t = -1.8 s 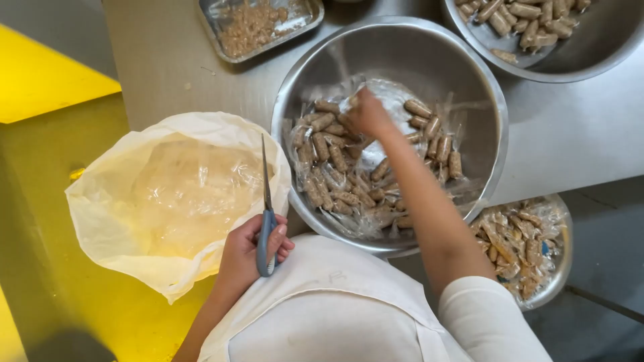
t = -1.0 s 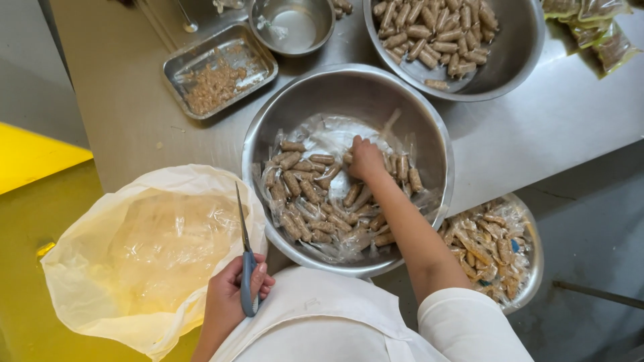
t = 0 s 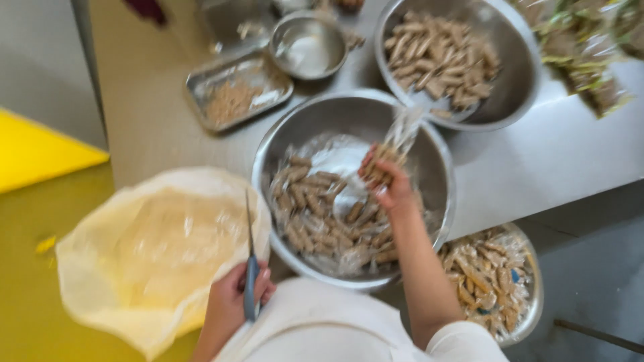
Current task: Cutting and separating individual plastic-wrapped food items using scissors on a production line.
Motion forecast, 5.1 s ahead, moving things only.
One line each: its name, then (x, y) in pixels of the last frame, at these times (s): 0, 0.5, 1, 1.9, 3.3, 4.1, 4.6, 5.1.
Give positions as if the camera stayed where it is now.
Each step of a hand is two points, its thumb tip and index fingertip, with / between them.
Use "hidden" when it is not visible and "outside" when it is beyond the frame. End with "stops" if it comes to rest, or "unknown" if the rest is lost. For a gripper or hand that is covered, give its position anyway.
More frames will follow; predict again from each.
blue-handled scissors: (252, 261) (252, 266) (250, 265) (224, 254) (186, 314) (174, 325) (171, 323) (171, 330)
bunch of plastic-wrapped sausages: (381, 164) (330, 160) (324, 173) (354, 150) (239, 230) (216, 249) (220, 255) (222, 246)
left hand: (267, 273)/(267, 268) (268, 277)/(268, 271) (265, 276)/(267, 273) (242, 269)/(241, 262) (189, 354)/(192, 328) outside/(175, 349) (173, 354)/(174, 348) outside/(175, 355)
right hand: (378, 164)/(374, 147) (326, 172)/(328, 151) (330, 183)/(327, 165) (349, 164)/(355, 146) (232, 264)/(225, 220) (214, 275)/(208, 243) (225, 273)/(211, 248) (230, 263)/(215, 238)

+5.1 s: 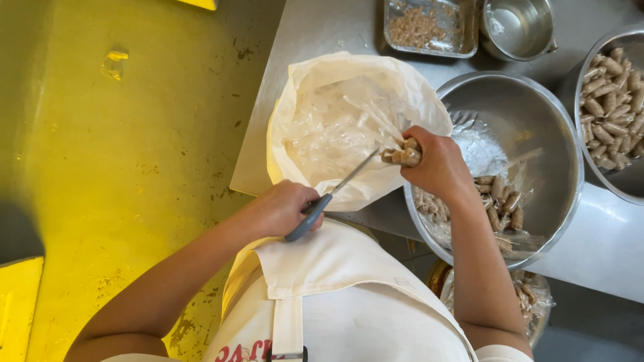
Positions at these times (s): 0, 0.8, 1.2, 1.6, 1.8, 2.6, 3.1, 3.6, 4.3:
blue-handled scissors: (328, 196) (315, 184) (344, 174) (409, 190) (396, 184) (362, 191) (359, 188) (360, 185) (349, 188)
bunch of plastic-wrapped sausages: (404, 154) (392, 165) (486, 149) (490, 91) (482, 99) (431, 121) (426, 127) (414, 132) (403, 139)
left hand: (323, 225)/(316, 218) (319, 208)/(315, 209) (347, 198)/(347, 188) (406, 219)/(405, 218) (398, 212)/(394, 217) (367, 213)/(366, 220) (362, 209)/(361, 216) (364, 210)/(362, 213) (354, 207)/(353, 213)
right hand: (403, 173)/(400, 144) (399, 181)/(391, 153) (474, 160)/(480, 130) (498, 85)/(493, 69) (485, 89)/(487, 75) (433, 115)/(429, 103) (435, 119)/(427, 110) (426, 123)/(417, 116) (408, 132)/(405, 132)

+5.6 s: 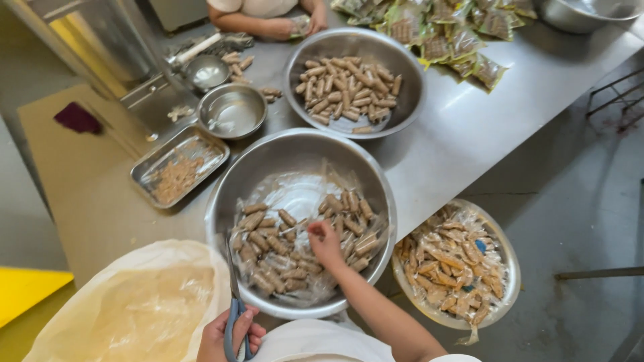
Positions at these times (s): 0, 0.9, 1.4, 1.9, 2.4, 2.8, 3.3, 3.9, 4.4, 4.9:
blue-handled scissors: (235, 300) (259, 289) (260, 286) (261, 284) (260, 284) (259, 284) stops
left hand: (251, 308)/(259, 314) (276, 294)/(281, 297) (276, 292)/(282, 292) (276, 291)/(282, 290) (276, 292)/(282, 291) (275, 292)/(280, 292) (277, 293)/(281, 293) stops
right hand: (311, 235)/(310, 230) (311, 249)/(307, 240) (310, 251)/(305, 245) stops

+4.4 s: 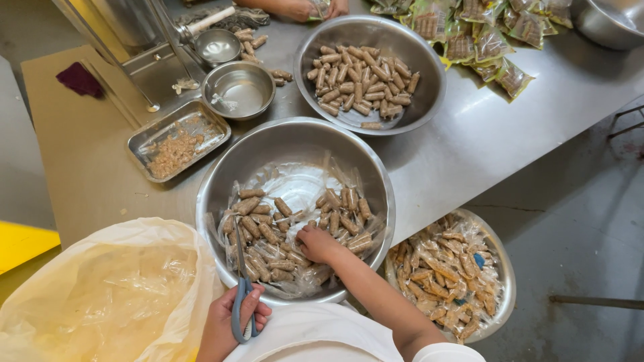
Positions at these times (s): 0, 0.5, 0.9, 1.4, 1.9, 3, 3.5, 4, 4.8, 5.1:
blue-handled scissors: (243, 281) (243, 282) (240, 282) (206, 303) (187, 317) (194, 304) (220, 315) (221, 306) (229, 290) (195, 305)
bunch of plastic-wrapped sausages: hidden hidden hidden (286, 209) (267, 230) (282, 217) (289, 219) (297, 208) (267, 207) (274, 162)
left hand: (258, 291)/(265, 292) (257, 292)/(264, 293) (257, 293)/(253, 314) (225, 317)/(223, 302) (199, 333)/(203, 322) (206, 323)/(208, 312) (228, 336)/(231, 321) (233, 324)/(236, 313) (243, 304)/(242, 297) (210, 322)/(211, 310)
right hand: (303, 246)/(299, 241) (302, 245)/(298, 239) (310, 244)/(306, 239) (283, 207)/(288, 203) (267, 235)/(272, 219) (284, 225)/(285, 209) (287, 237)/(290, 215) (295, 215)/(286, 194) (278, 218)/(272, 196) (257, 178)/(267, 162)

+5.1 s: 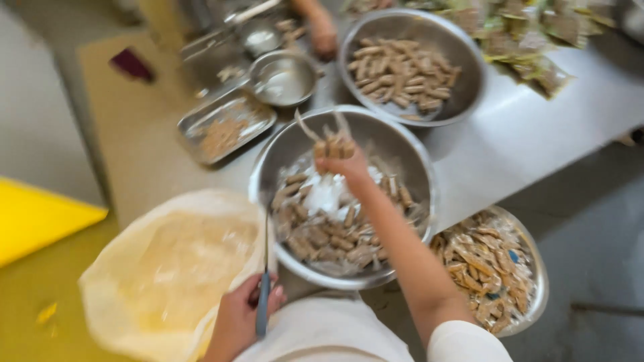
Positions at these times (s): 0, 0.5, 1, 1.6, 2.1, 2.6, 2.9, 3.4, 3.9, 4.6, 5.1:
blue-handled scissors: (266, 276) (208, 315) (203, 330) (196, 337) (194, 336) (182, 341) (182, 336) (196, 343) (201, 329) (200, 321) (195, 324)
bunch of plastic-wrapped sausages: (334, 148) (243, 219) (225, 244) (228, 245) (215, 259) (225, 254) (225, 263) (232, 191) (238, 198) (237, 213) (243, 223)
left hand: (281, 292)/(278, 282) (220, 351)/(216, 333) (212, 359)/(208, 351) outside/(205, 355) outside/(208, 359) outside (193, 355)/(202, 356) outside (212, 354)/(226, 355) (210, 342)/(222, 344) (206, 342)/(217, 347)
right hand: (318, 162)/(326, 147) (233, 259)/(228, 213) (225, 271)/(217, 232) (231, 259)/(220, 233) (227, 253)/(201, 243) (234, 257)/(215, 245) (233, 266)/(216, 254) (221, 185)/(220, 177) (223, 198)/(233, 185) (225, 209)/(229, 199) (228, 221)/(235, 210)

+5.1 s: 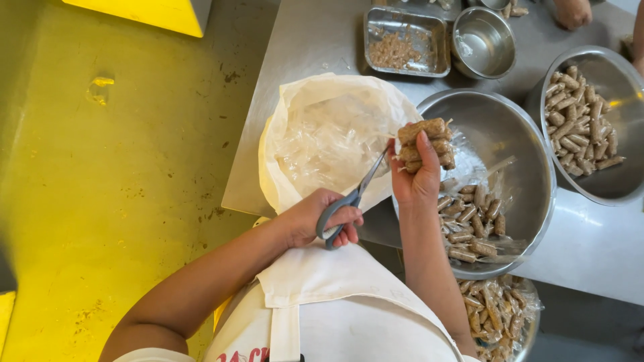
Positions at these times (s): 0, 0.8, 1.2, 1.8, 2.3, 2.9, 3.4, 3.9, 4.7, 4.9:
blue-handled scissors: (356, 194) (341, 195) (381, 192) (419, 192) (418, 189) (431, 190) stops
bunch of plastic-wrapped sausages: (426, 145) (602, 121) hidden hidden hidden hidden hidden hidden hidden hidden
bunch of plastic-wrapped sausages: hidden hidden hidden (449, 178) (488, 160) (459, 191) (487, 191) (469, 199) (476, 193) (477, 191)
left hand: (361, 214)/(359, 223) (348, 211)/(346, 222) (388, 206)/(384, 216) (429, 206)/(424, 211) (426, 202)/(421, 211) (438, 203)/(434, 210) stops
right hand: (422, 134)/(422, 129) outside/(613, 114) (436, 198)/(438, 187) (453, 171)/(452, 169) (481, 175)/(491, 158) (449, 192)/(469, 183) (484, 202)/(494, 194) (457, 215)/(465, 204) (465, 199)/(486, 185) (463, 194)/(486, 186)

